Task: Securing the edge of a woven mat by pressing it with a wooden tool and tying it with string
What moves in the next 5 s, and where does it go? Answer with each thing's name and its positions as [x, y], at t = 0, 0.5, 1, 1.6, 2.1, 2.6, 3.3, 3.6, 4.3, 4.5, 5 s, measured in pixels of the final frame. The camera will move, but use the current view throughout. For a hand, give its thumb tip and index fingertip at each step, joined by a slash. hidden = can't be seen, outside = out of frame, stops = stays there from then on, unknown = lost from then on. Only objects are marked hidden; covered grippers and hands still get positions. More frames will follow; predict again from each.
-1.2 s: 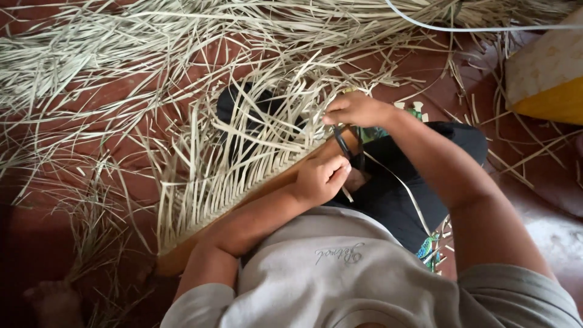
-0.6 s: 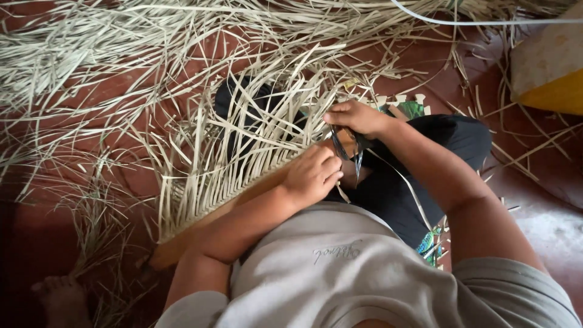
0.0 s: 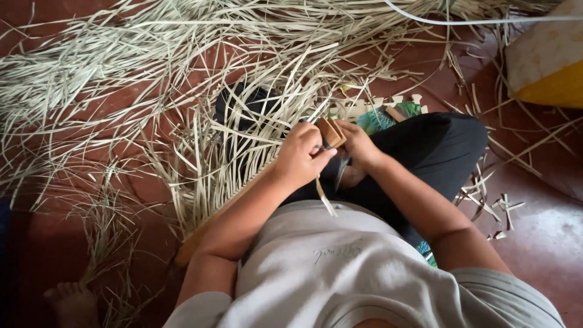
long wooden slat clamp: [255, 180] [322, 133] [322, 121] [327, 121] [327, 125] [321, 112] [285, 169] [282, 171] [279, 181] [276, 185] [266, 179]
black tying strap: [327, 146] [313, 143] [321, 136] [325, 135] [322, 136] [319, 117] [326, 125] [324, 123] [320, 124] [320, 125] [325, 124]
left hand: [335, 149]/[312, 152] [318, 153]/[301, 146] [322, 143]/[306, 146] [328, 141]/[311, 146] [326, 146]/[307, 146] [326, 135]/[316, 139] [337, 152]/[335, 146] [342, 166]/[333, 137] [355, 179]/[329, 137] [341, 177]/[330, 137] [327, 163]/[330, 132]
right hand: [329, 144]/[327, 136] [322, 150]/[321, 132] [327, 136]/[324, 132] [331, 135]/[333, 140] [330, 139]/[337, 145] [334, 125]/[336, 135] [326, 126]/[331, 136] [325, 128]/[334, 139] [321, 128]/[332, 143] [323, 129]/[334, 142] [328, 135]/[338, 144]

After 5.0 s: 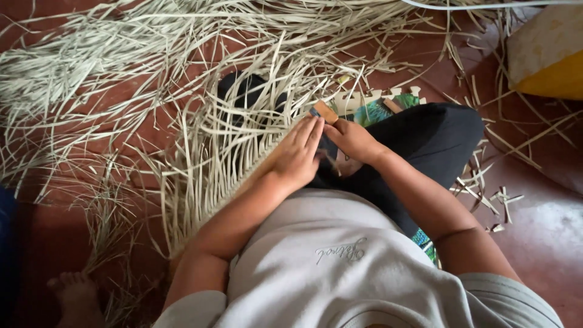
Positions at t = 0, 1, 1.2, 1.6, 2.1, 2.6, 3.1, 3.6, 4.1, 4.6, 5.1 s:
long wooden slat clamp: [260, 171] [223, 183] [223, 175] [220, 174] [217, 175] [218, 175] [220, 186] [222, 180] [223, 168] [318, 124] [321, 114]
woven straw mat with loose strands: [232, 160] [230, 164] [230, 161] [230, 161] [227, 160] [227, 161] [225, 166] [225, 162] [219, 161] [217, 154] [222, 148]
black tying strap: [319, 117] [331, 136] [333, 140] [323, 131] [322, 131] [326, 122] [332, 110] [321, 107] [307, 92] [313, 103] [310, 97]
left hand: [321, 156]/[322, 124] [334, 146]/[333, 121] [333, 142]/[333, 127] [336, 140]/[326, 136] [326, 143]/[319, 138] [328, 141]/[327, 127] [323, 132]/[326, 126] [319, 127]/[323, 119] [309, 114]/[312, 111] [309, 112]/[313, 111] [308, 112]/[315, 103]
right hand: [321, 127]/[332, 137] [344, 143]/[349, 138] [341, 132]/[346, 134] [327, 117]/[330, 105] [329, 131]/[332, 124] [331, 126]/[333, 122] [331, 119]/[334, 116] [321, 115]/[327, 111] [310, 99]/[312, 95] [315, 94]/[306, 90] [301, 79]/[302, 74]

